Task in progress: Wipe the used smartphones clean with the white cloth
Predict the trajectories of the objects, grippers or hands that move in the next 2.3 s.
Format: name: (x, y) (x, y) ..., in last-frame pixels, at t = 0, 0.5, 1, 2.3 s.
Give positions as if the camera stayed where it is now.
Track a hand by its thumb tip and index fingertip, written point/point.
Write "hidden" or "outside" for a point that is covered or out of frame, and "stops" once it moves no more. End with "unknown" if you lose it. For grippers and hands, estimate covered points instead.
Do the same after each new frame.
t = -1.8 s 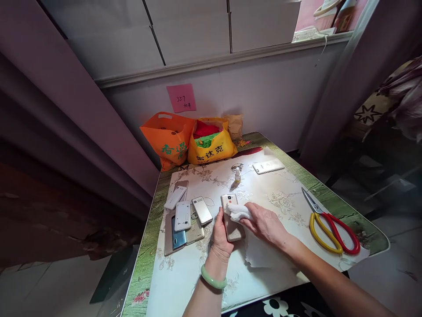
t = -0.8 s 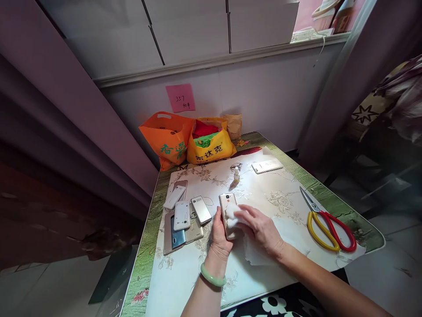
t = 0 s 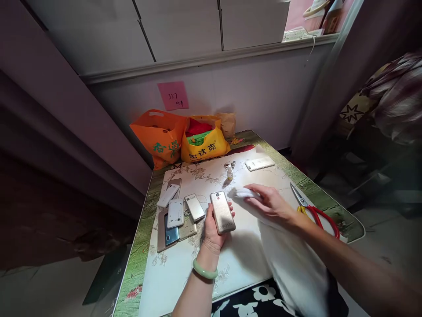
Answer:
gold keypad phone: (222, 212) (219, 211) (209, 208) (217, 214)
white cloth: (280, 247) (270, 244) (265, 240) (262, 237)
left hand: (213, 202)/(224, 199) (208, 203)/(222, 199) (198, 202)/(210, 195) (212, 203)/(226, 205)
right hand: (248, 197)/(243, 194) (239, 192)/(235, 194) (284, 238)/(284, 227) (254, 225)/(253, 228)

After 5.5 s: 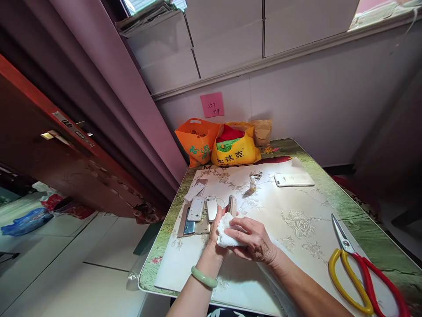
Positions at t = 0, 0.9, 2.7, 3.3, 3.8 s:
white cloth: (244, 247) (263, 257) (255, 250) (249, 251) (249, 250)
left hand: (224, 204)/(232, 212) (229, 207)/(233, 206) (213, 198)/(226, 197) (224, 199)/(239, 204) (224, 200)/(239, 206)
right hand: (232, 244)/(224, 233) (243, 210)/(241, 213) (245, 224)/(238, 213) (239, 235)/(228, 225) (239, 238)/(227, 229)

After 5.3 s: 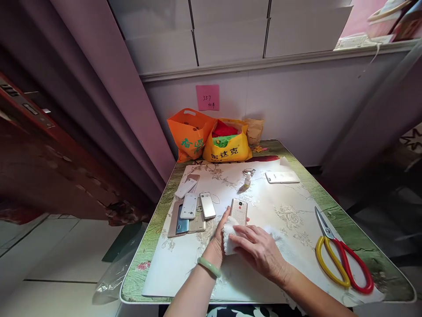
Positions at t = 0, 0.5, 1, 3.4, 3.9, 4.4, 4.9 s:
gold keypad phone: (238, 219) (235, 224) (236, 226) (239, 228) stops
white cloth: (251, 245) (262, 252) (267, 255) (269, 250) (283, 265) (273, 255) (274, 259)
right hand: (238, 244)/(231, 236) (248, 222)/(243, 212) (243, 210)/(238, 204) (243, 210)/(240, 203) (246, 260)/(233, 251) (250, 204)/(246, 198) (255, 206)/(252, 205)

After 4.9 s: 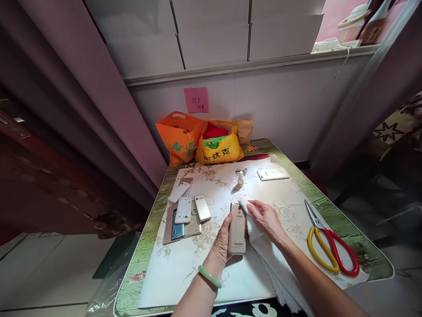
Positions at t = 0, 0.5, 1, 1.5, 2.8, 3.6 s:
gold keypad phone: (237, 228) (227, 221) (226, 222) (231, 224) (231, 227) (231, 223)
white cloth: (269, 255) (259, 253) (255, 250) (255, 246) (257, 249) (265, 261)
left hand: (232, 213)/(243, 216) (217, 210)/(233, 207) (216, 210)/(237, 213) (224, 210)/(238, 216) (228, 211)/(238, 217) (225, 213)/(236, 214)
right hand: (248, 205)/(246, 205) (245, 242)/(241, 238) (240, 243)/(234, 239) (235, 226)/(229, 221) (233, 222)/(227, 218) (235, 224)/(232, 218)

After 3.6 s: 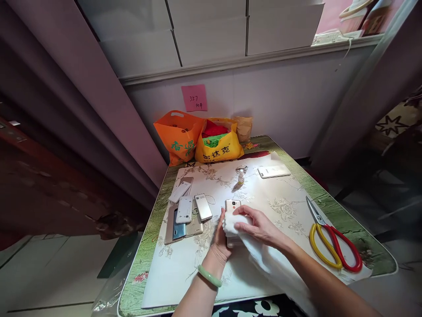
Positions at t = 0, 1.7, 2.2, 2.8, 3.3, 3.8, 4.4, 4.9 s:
white cloth: (267, 260) (265, 249) (264, 249) (264, 248) (258, 242) (258, 242) (259, 245) (266, 241)
left hand: (227, 212)/(237, 213) (228, 208)/(240, 212) (230, 209)/(240, 212) (227, 209)/(237, 212) (229, 212)/(236, 214) (231, 213)/(235, 212) (237, 214)/(236, 205) (229, 211)/(241, 217)
right hand: (237, 223)/(234, 217) (245, 214)/(235, 204) (239, 215)/(230, 207) (237, 210)/(231, 200) (242, 219)/(233, 209) (242, 227)/(231, 219) (250, 250)/(235, 245) (243, 201)/(236, 197)

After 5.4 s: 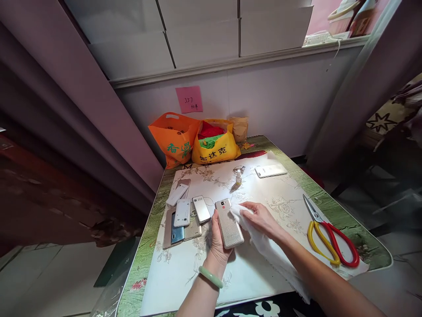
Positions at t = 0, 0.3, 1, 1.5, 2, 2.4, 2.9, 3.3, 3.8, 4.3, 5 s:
gold keypad phone: (229, 224) (226, 222) (230, 224) (234, 227) (235, 226) (236, 225) (234, 230) (237, 230) (238, 225) (234, 224) (218, 209)
white cloth: (267, 247) (271, 251) (279, 252) (263, 240) (264, 239) (273, 242) (262, 243) (267, 245) (263, 248) (263, 241) (256, 226)
left hand: (219, 210)/(231, 208) (216, 210)/(230, 205) (219, 209)/(236, 211) (226, 210)/(240, 213) unknown
right hand: (243, 212)/(236, 210) (249, 239)/(241, 229) (256, 235)/(243, 226) (243, 214)/(235, 206) (239, 218)/(231, 209) (254, 200)/(251, 193) (239, 226)/(229, 215) (246, 227)/(236, 220) (249, 250)/(236, 244) (244, 219)/(237, 209) (240, 179)/(244, 175)

